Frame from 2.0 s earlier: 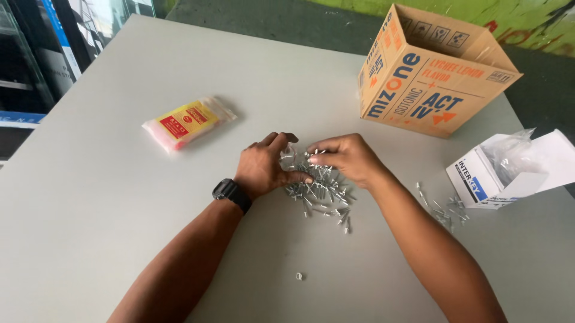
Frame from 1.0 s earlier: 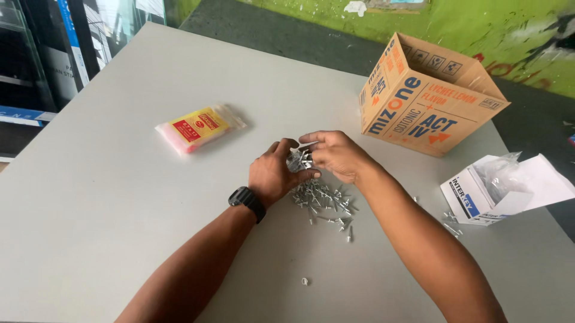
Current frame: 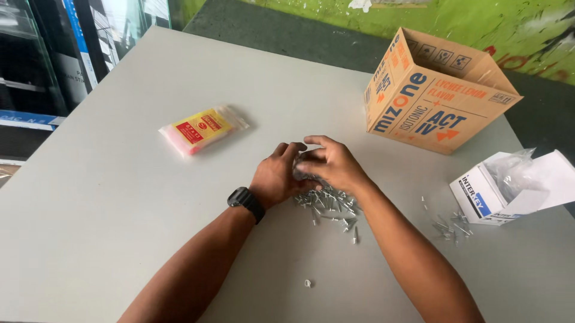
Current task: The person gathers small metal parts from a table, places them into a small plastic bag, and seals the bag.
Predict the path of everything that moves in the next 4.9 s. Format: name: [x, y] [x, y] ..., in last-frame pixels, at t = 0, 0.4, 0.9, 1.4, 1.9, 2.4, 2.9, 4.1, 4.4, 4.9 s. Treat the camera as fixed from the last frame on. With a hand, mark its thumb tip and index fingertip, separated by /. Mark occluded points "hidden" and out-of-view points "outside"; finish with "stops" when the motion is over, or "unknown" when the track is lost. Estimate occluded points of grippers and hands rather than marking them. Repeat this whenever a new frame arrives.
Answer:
small clear zip bag: [299, 163] [294, 165] [293, 175] [293, 179] [291, 157] [296, 153] [282, 150] [295, 162] [294, 165] [298, 164]
pile of silver screws: [329, 203] [329, 203] [329, 203] [329, 203] [329, 203] [329, 203] [329, 203] [336, 192] [341, 191] [349, 185]
left hand: [313, 189]/[305, 152] [296, 155]/[296, 148] [292, 158]/[295, 151] [297, 158]/[300, 152] [281, 137]/[282, 136] [284, 134]/[292, 134] [264, 126]/[274, 129] [298, 186]/[294, 142] [309, 190]/[302, 147] [315, 187]/[305, 141]
right hand: [301, 174]/[300, 142] [298, 162]/[300, 137] [303, 164]/[302, 135] [306, 162]/[307, 132] [306, 167]/[308, 148] [308, 151]/[311, 144] [301, 167]/[306, 143] [316, 182]/[310, 176] [316, 170]/[315, 160] [309, 152]/[309, 140]

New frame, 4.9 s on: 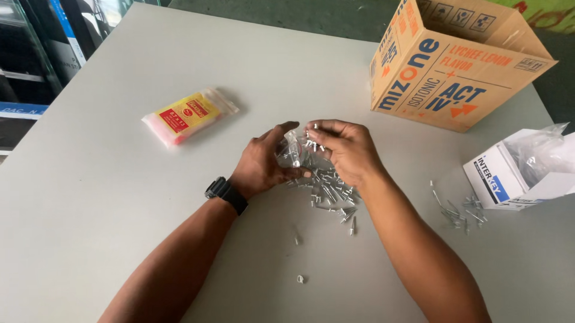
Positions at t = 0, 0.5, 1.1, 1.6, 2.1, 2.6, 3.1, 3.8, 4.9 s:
small clear zip bag: [291, 151] [292, 152] [296, 156] [293, 155] [267, 132] [257, 128] [273, 135] [284, 140] [265, 148]
pile of silver screws: [331, 188] [331, 188] [331, 188] [331, 188] [331, 188] [298, 178] [295, 184] [291, 191] [275, 182]
left hand: [310, 175]/[298, 125] [310, 171]/[291, 131] [312, 173]/[296, 137] [311, 167]/[295, 135] [285, 127]/[257, 106] [284, 122]/[261, 102] [302, 137]/[284, 114] [297, 133]/[292, 125] [257, 118]/[264, 123]
right hand: [303, 136]/[304, 124] [305, 138]/[306, 125] [307, 145]/[305, 128] [301, 153]/[303, 126] [317, 173]/[323, 135] [276, 171]/[273, 166] [331, 247]/[320, 160] [286, 241]/[312, 163] [287, 177]/[292, 152]

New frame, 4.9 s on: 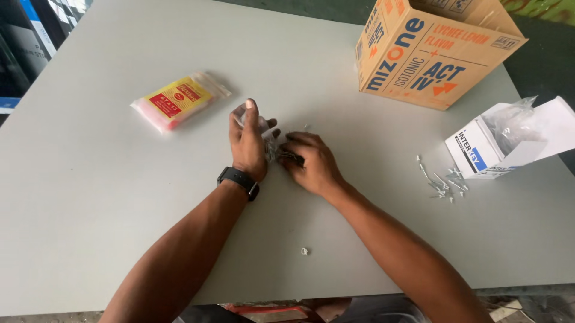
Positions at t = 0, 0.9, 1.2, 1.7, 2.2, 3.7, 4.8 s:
small clear zip bag: [261, 131] [247, 126] [270, 119] [287, 132] [290, 135] [299, 147] [295, 145]
pile of silver screws: [287, 154] [275, 151] [290, 160] [308, 165] [327, 156] [334, 160] [325, 165]
left hand: [252, 101]/[257, 106] [232, 91]/[232, 97] [298, 132]/[283, 97] [308, 145]/[296, 110] [304, 147]/[298, 109] [305, 154]/[306, 128] [302, 153]/[303, 125]
right hand: [282, 159]/[287, 134] [267, 152]/[270, 150] [286, 167]/[291, 157] [308, 174]/[301, 165] [315, 148]/[310, 140] [312, 147]/[306, 131] [309, 143]/[304, 129]

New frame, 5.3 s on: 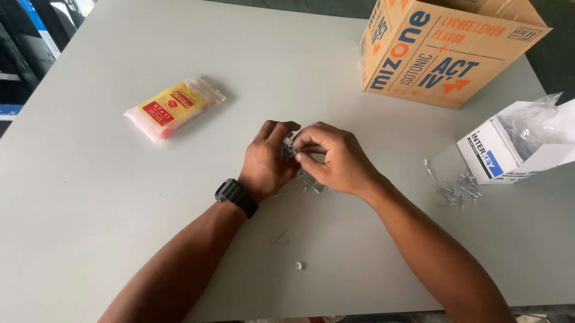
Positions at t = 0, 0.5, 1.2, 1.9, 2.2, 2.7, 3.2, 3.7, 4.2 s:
small clear zip bag: [288, 150] [292, 147] [286, 145] [285, 149] [283, 137] [259, 127] [272, 141] [247, 136] [256, 123]
pile of silver screws: [311, 181] [311, 181] [311, 181] [311, 181] [311, 181] [311, 181] [300, 176] [274, 187] [278, 171]
left hand: [295, 156]/[298, 129] [292, 157]/[301, 133] [288, 137]/[295, 121] [279, 127]/[283, 127] [273, 114]/[279, 117] [237, 101]/[245, 107] [272, 122]/[280, 122] [228, 100]/[233, 107] [264, 117]/[251, 114]
right hand: [299, 155]/[296, 148] [297, 156]/[294, 152] [304, 136]/[301, 135] [293, 154]/[298, 141] [310, 128]/[303, 124] [332, 209]/[336, 136] [270, 207]/[272, 131] [269, 193]/[263, 169] [271, 188]/[271, 152]

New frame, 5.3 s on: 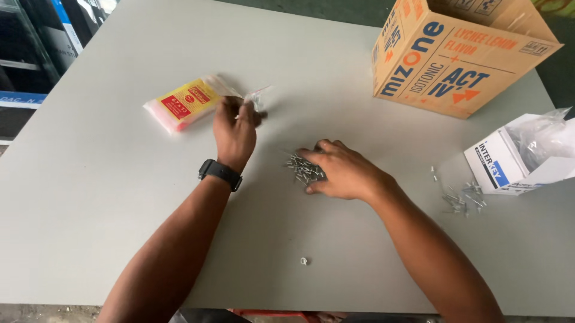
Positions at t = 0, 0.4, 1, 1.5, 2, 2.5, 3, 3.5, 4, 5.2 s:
small clear zip bag: [257, 102] [276, 121] [279, 129] [283, 135] [291, 140] [297, 150] [272, 136] [299, 143] [300, 151] [298, 152]
pile of silver screws: [305, 168] [295, 167] [310, 150] [305, 141] [303, 142] [304, 153] [312, 154] [311, 145] [303, 172] [303, 172]
left hand: [266, 119]/[261, 117] [277, 131]/[275, 132] [279, 142]/[284, 134] [284, 141]/[287, 134] [287, 135]/[288, 129] [297, 142]/[296, 139] [306, 148]/[305, 143] [300, 142]/[301, 135] [300, 135]/[301, 130] [293, 128]/[295, 124]
right hand: [302, 182]/[301, 166] [304, 169]/[302, 165] [313, 146]/[309, 137] [305, 138]/[304, 131] [304, 151]/[299, 132] [298, 157]/[297, 146] [306, 147]/[304, 137] [311, 145]/[311, 133] [308, 140]/[309, 125] [307, 137]/[313, 126]

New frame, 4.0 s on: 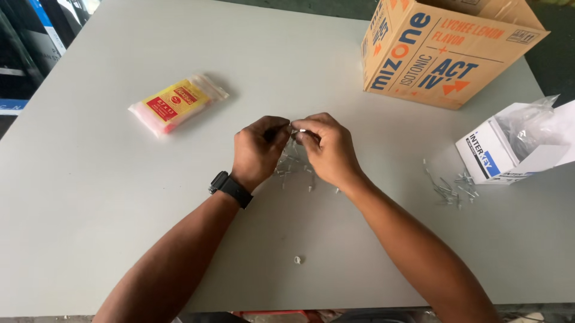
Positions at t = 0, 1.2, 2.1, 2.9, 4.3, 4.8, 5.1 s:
small clear zip bag: [291, 146] [289, 147] [258, 121] [287, 132] [297, 139] [296, 140] [283, 129]
pile of silver screws: [295, 166] [295, 166] [282, 165] hidden [303, 141] [311, 160] [311, 160]
left hand: [290, 130]/[291, 125] [283, 124]/[285, 119] [252, 104]/[250, 99] [279, 127]/[275, 116] [292, 141]/[291, 128] [284, 134]/[284, 124] [253, 109]/[253, 105]
right hand: [299, 135]/[299, 120] [297, 132]/[302, 121] [270, 172]/[263, 155] [291, 166]/[289, 167] [301, 140]/[305, 122] [300, 133]/[300, 114] [324, 175]/[334, 139]

